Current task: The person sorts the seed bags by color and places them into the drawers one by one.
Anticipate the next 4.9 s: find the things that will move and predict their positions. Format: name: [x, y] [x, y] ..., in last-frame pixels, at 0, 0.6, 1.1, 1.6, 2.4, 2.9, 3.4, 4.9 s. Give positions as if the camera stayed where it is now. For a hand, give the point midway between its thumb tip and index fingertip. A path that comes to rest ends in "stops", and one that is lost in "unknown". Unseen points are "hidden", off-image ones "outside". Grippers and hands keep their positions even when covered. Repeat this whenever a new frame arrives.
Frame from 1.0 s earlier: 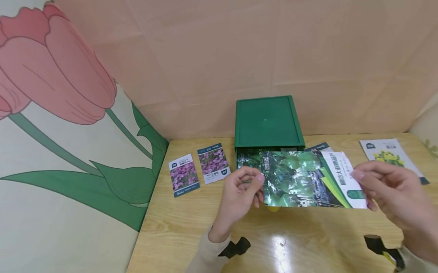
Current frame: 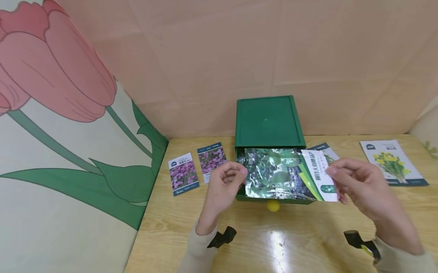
green melon seed bag: [289, 174] [279, 173] [275, 171] [274, 170] [274, 169] [271, 172] stops
left hand: [254, 173] [249, 171] [248, 171] [248, 172] [248, 170] [247, 172] [245, 174] [331, 235]
right hand: [337, 174] [323, 173] [318, 170] [317, 170] [315, 170] [317, 170] [324, 172] [375, 180]

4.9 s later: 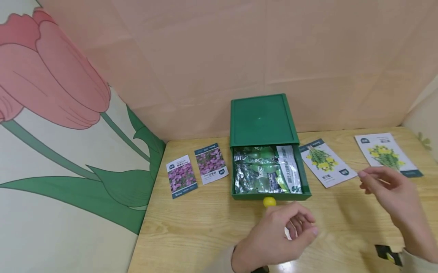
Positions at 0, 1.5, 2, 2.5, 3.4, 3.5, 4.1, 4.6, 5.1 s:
yellow flower seed packet: [326, 162] [326, 162] [330, 161] [328, 161] [333, 168] stops
left hand: [324, 227] [339, 208] [337, 204] [336, 197] [327, 183] [326, 182] [314, 187] [284, 198] [256, 193]
right hand: [368, 173] [360, 171] [358, 175] [364, 173] [372, 171] [372, 171] [370, 170] [352, 175] [345, 181]

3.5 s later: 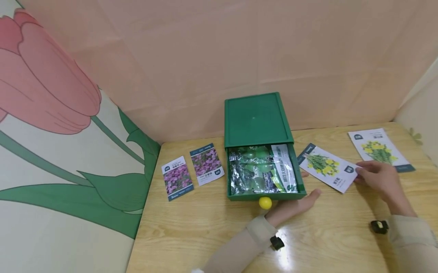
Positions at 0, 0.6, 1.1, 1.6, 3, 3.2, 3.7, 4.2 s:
left hand: [321, 180] [309, 185] [280, 197] [252, 193] [232, 138] [235, 135] [238, 137] [238, 138]
right hand: [366, 167] [364, 166] [347, 172] [339, 179] [271, 213] [270, 209] stops

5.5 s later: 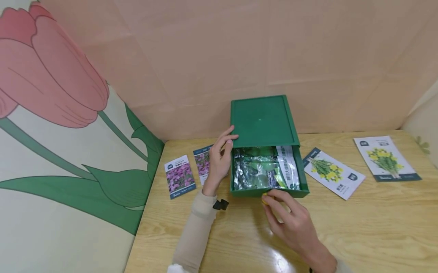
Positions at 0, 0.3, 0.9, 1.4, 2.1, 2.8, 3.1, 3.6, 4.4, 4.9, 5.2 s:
green melon seed bag: [266, 167] [265, 166] [265, 164] [265, 161] [264, 159] [263, 157] [263, 156] [263, 154] [263, 151] hidden hidden
green drawer with yellow knob: [268, 177] [267, 174] [267, 171] [267, 168] [266, 164] [266, 162] [266, 161] [266, 159] [265, 157] stops
right hand: [272, 203] [272, 201] [272, 196] [271, 191] [270, 186] [269, 181] [268, 178] [268, 174] [268, 170] [268, 166] [267, 164]

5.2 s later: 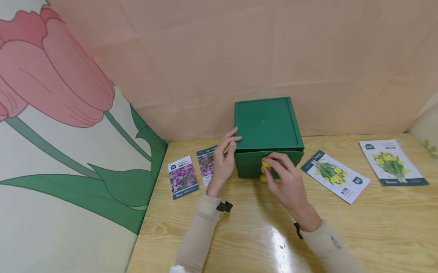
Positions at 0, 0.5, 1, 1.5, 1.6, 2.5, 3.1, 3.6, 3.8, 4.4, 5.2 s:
green drawer with yellow knob: [257, 168] [257, 168] [257, 168] [257, 168] [257, 168] [257, 168] [266, 167] [267, 168] [267, 169] [266, 171] [266, 174]
right hand: [271, 165] [271, 164] [270, 162] [271, 162] [271, 162] [274, 171] [271, 171] [272, 173] [272, 175] [273, 182] [273, 188]

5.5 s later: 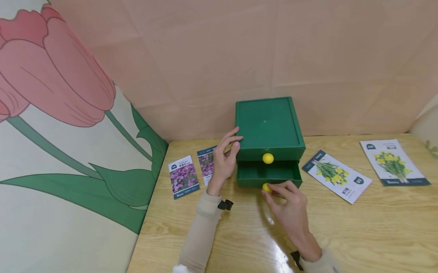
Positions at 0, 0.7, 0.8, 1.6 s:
right hand: [274, 190] [275, 195] [275, 196] [276, 204]

